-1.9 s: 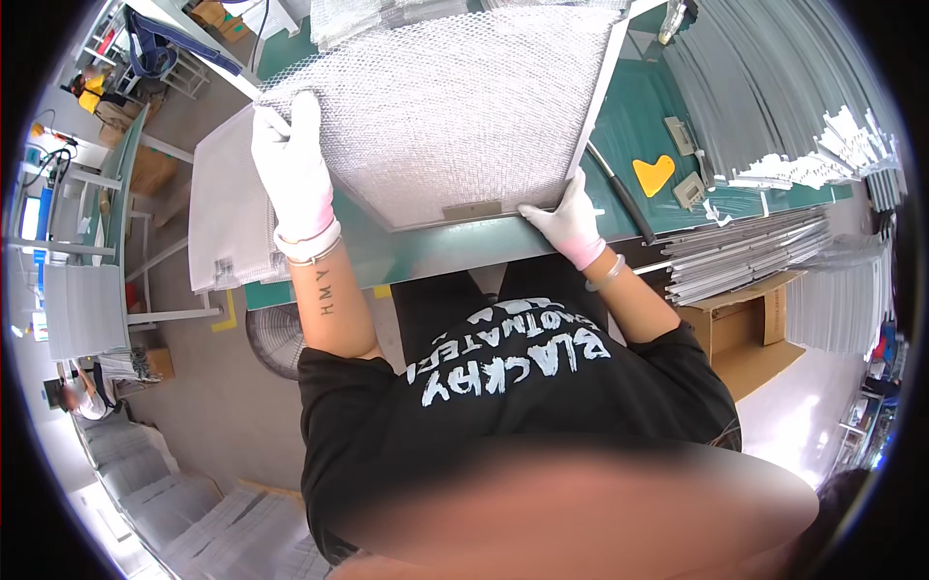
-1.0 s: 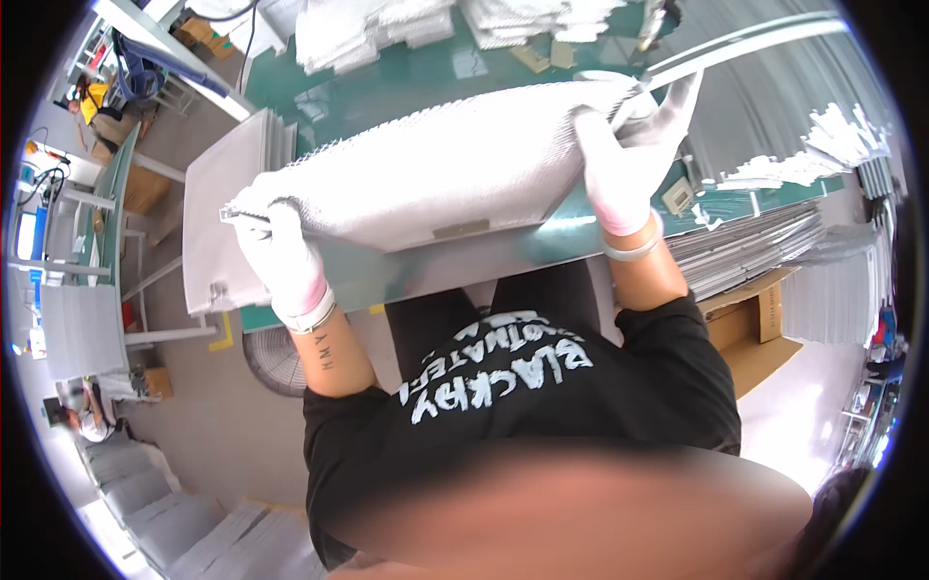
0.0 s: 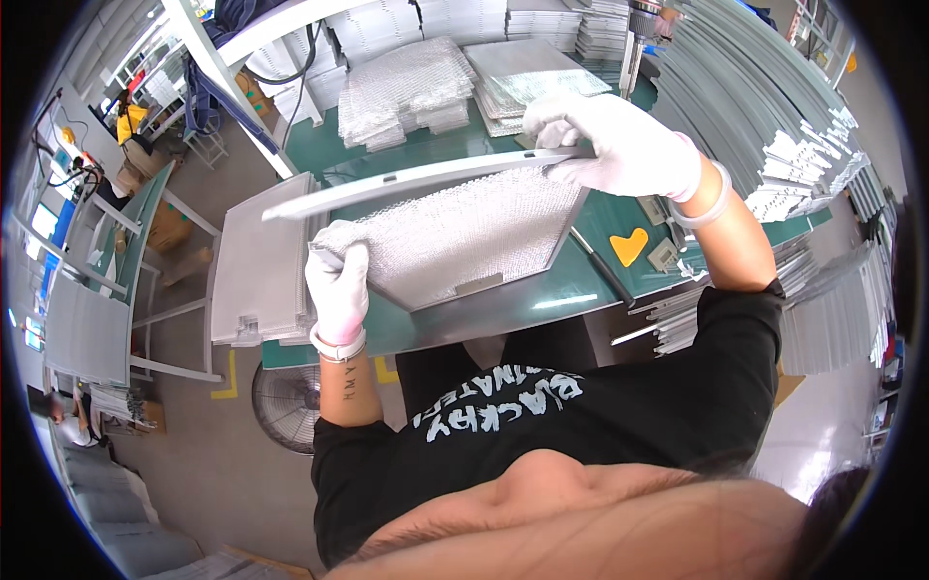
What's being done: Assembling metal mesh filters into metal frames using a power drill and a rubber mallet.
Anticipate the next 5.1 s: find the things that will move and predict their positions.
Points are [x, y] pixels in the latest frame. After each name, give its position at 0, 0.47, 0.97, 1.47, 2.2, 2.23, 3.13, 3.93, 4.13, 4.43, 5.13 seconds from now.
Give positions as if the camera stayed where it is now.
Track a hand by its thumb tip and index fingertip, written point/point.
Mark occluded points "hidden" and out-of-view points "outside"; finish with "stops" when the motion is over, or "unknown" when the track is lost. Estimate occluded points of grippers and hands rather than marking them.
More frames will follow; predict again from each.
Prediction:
metal-framed mesh filter: [457, 232] [450, 248] [445, 242] [436, 236] [448, 235] [449, 236] [442, 243] [446, 258] [448, 259] [451, 256] [451, 250]
left hand: [361, 244]/[360, 232] [372, 235]/[367, 218] [364, 218]/[294, 212] [339, 220]/[312, 203] [352, 218]/[318, 196] [352, 219]/[318, 196] [363, 226]/[331, 204] [364, 226]/[335, 213] [368, 230]/[342, 220] [369, 229]/[347, 217] [363, 206]/[341, 192]
right hand: [565, 173]/[532, 138] [518, 192]/[473, 176] [503, 188]/[439, 176] [498, 175]/[430, 166] [430, 192]/[402, 180] [427, 192]/[397, 180] [437, 194]/[380, 184] [403, 204]/[397, 191] [389, 230]/[389, 206] [392, 225]/[394, 202] [402, 195]/[402, 180]

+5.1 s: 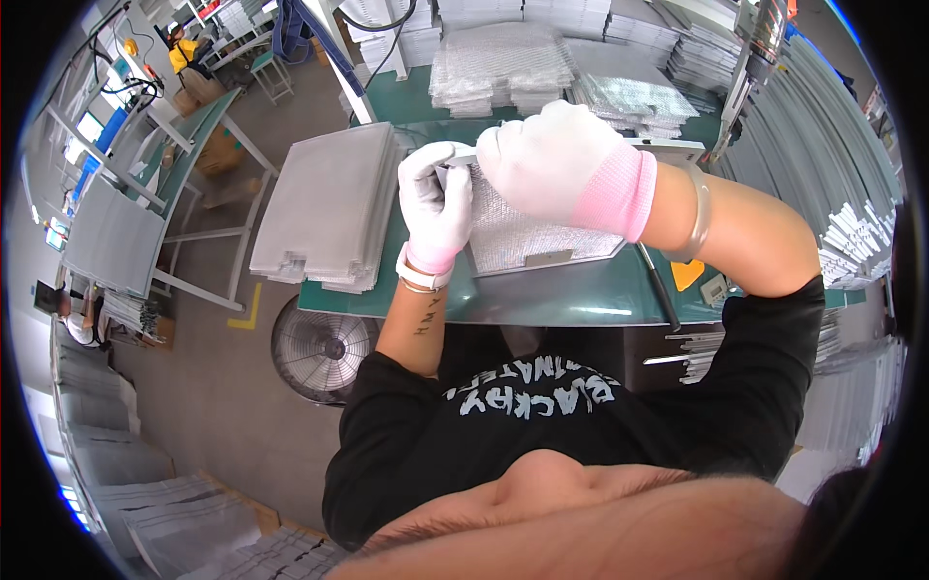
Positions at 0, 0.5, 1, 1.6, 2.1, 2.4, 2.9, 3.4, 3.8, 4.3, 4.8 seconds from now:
metal-framed mesh filter: [543, 232] [541, 228] [535, 208] [534, 211] [559, 201] [561, 217] [506, 294] [506, 286] [465, 305] [469, 320] [514, 298]
left hand: [461, 166]/[443, 147] [461, 172]/[438, 148] [457, 177]/[439, 154] [447, 179]/[446, 165] [443, 173]/[435, 150] [423, 172]/[411, 149] [314, 193]/[328, 168] [312, 195]/[332, 178] [264, 220]/[286, 207] [268, 246]/[286, 226] [314, 199]/[323, 172]
right hand: [508, 166]/[511, 151] [494, 171]/[498, 163] [547, 168]/[549, 144] [558, 179]/[557, 159] [671, 170]/[653, 140] [673, 198]/[669, 173] [432, 456]/[418, 433] [400, 420]/[393, 409] [481, 460]/[452, 444] [494, 463]/[477, 459] [610, 361]/[618, 328]

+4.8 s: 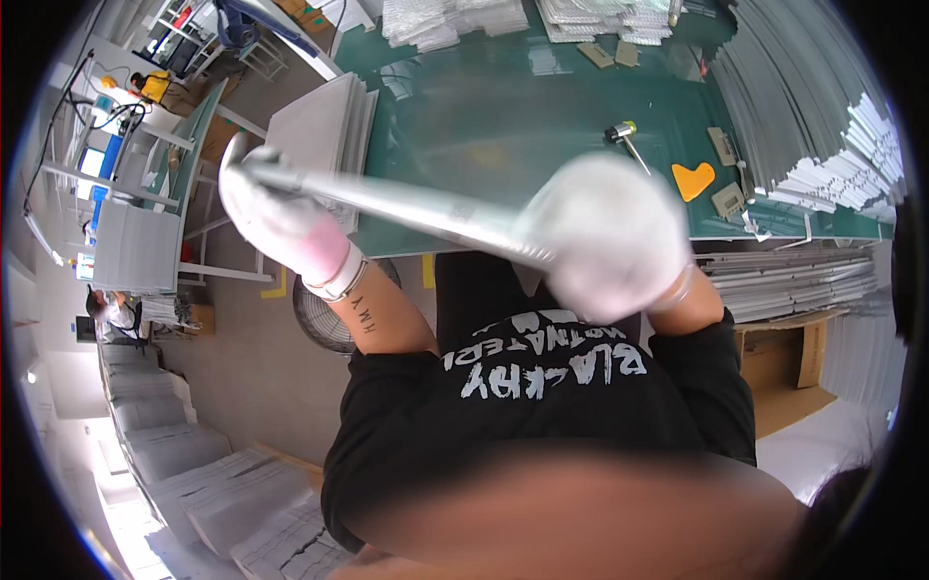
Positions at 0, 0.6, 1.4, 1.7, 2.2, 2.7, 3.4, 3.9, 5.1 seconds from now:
metal-framed mesh filter: [428, 210] [526, 193] [532, 191] [521, 224] [543, 241] [551, 252] [543, 263] [542, 262] [473, 147]
yellow plastic scraper: [692, 180] [692, 180] [692, 180] [692, 180] [688, 165] [676, 124] [454, 165] [489, 169] [687, 147]
black-handled mallet: [633, 151] [633, 151] [633, 151] [633, 151] [633, 151] [633, 151] [633, 151] [633, 151] [667, 174]
left hand: [247, 157]/[254, 132] [379, 105]/[393, 91] [397, 93]/[415, 83] [423, 125]/[435, 118] [439, 155]/[455, 153] [445, 174]/[459, 170] [444, 176]/[462, 170] [441, 178]/[455, 171] [589, 147]/[599, 134]
right hand: [551, 277]/[548, 233] [583, 51]/[566, 45] [591, 64]/[576, 59] [693, 108]/[691, 94] [702, 182]/[696, 161] [692, 139]/[683, 118] [471, 180]/[478, 170] [483, 191]/[491, 186] [671, 203]/[672, 189]

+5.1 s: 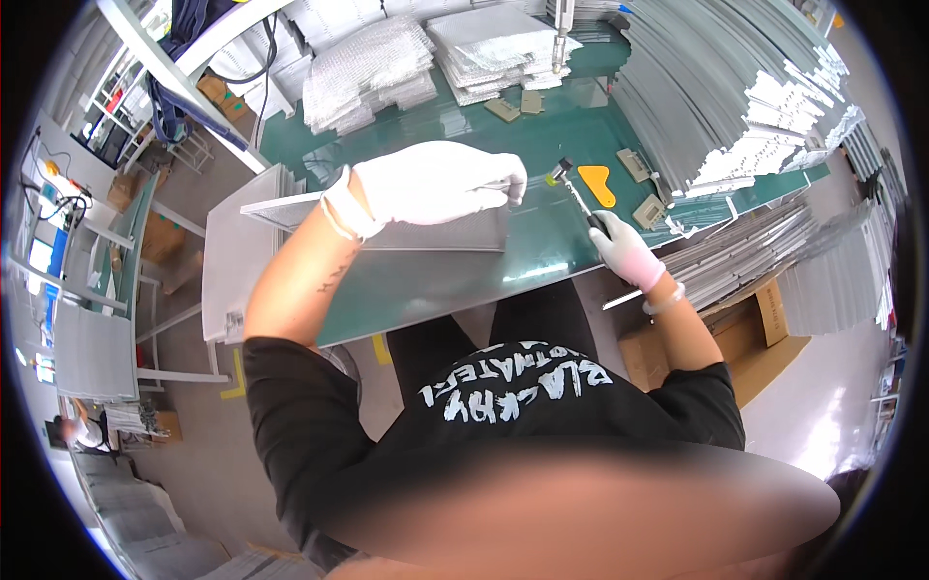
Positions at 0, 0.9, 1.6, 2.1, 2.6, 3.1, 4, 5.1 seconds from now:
metal-framed mesh filter: [406, 229] [378, 197] [412, 183] [433, 156] [435, 149] [438, 181] [443, 232] [548, 308]
black-handled mallet: [584, 207] [603, 138] [583, 206] stops
orange power drill with screw feeder: hidden hidden hidden outside [591, 4] [545, 50] outside [572, 106]
left hand: [508, 208]/[514, 193] [513, 161]/[490, 155] [547, 202]/[530, 198] [564, 184]/[543, 185] [570, 180]/[565, 165] [559, 179]/[552, 163] [459, 331]/[454, 322] [528, 294]/[512, 281]
right hand: [594, 231]/[592, 218] [643, 196]/[622, 131] [607, 172]/[602, 139] outside outside outside outside [592, 38]/[566, 37]

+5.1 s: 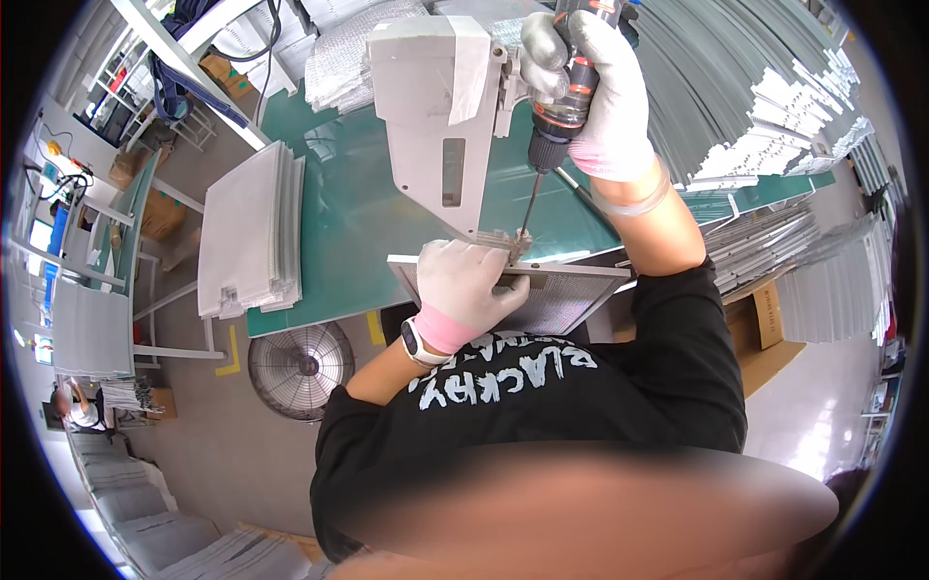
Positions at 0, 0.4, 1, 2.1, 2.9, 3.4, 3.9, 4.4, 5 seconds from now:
metal-framed mesh filter: [537, 294] [539, 295] [558, 305] [432, 193] [457, 216] [483, 233] [508, 258] hidden hidden
orange power drill with screw feeder: [566, 90] [553, 110] [591, 124] hidden outside stops
left hand: [518, 279]/[501, 266] [532, 275]/[527, 250] [543, 288]/[550, 253] [366, 88]/[352, 71] [458, 128]/[430, 132] [502, 175]/[471, 170] [519, 208]/[508, 168] [290, 264]/[249, 258] [241, 267]/[222, 280]
right hand: [584, 19]/[558, 18] [564, 79]/[516, 52] [619, 135]/[525, 72] [636, 39]/outside [585, 164]/[581, 133] [629, 120]/[608, 75] [597, 207]/[566, 151] unknown

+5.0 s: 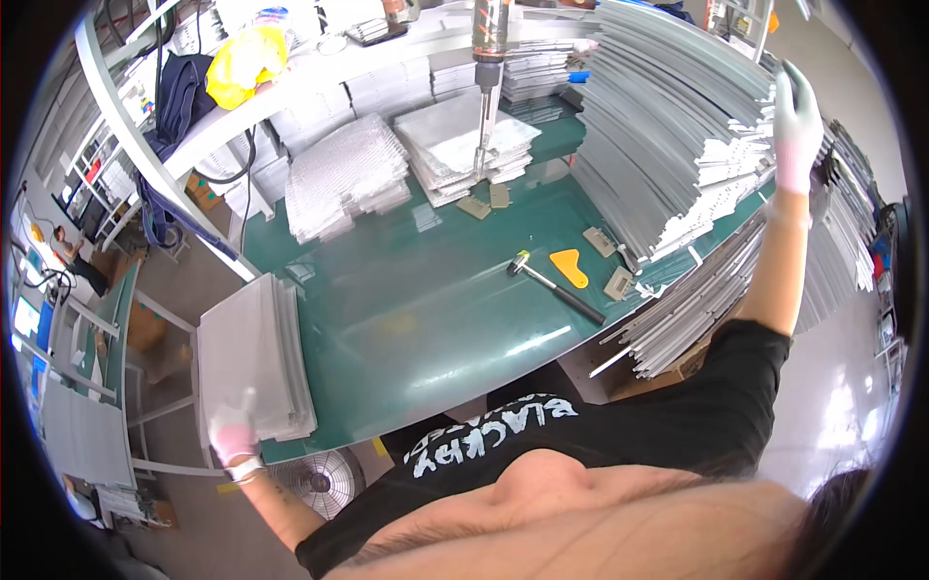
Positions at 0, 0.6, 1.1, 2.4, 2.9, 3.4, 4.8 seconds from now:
fine flat mesh sheet: [244, 362] [400, 310] [402, 300] stops
coarse expanded mesh sheet: [345, 171] [345, 171] [331, 163] [326, 179] [314, 186] [408, 334] [412, 306]
left hand: [251, 393]/[230, 404] [447, 385]/[426, 374] [419, 374]/[385, 349] [403, 358]/[384, 337] [372, 322]/[360, 303] [393, 410]/[351, 392] [396, 362]/[356, 346]
right hand: [782, 81]/[786, 68] [437, 274]/[432, 249] [371, 132]/[360, 113] [363, 153]/[353, 141] [392, 135]/[384, 118] [482, 351]/[468, 329] [472, 327]/[469, 289]

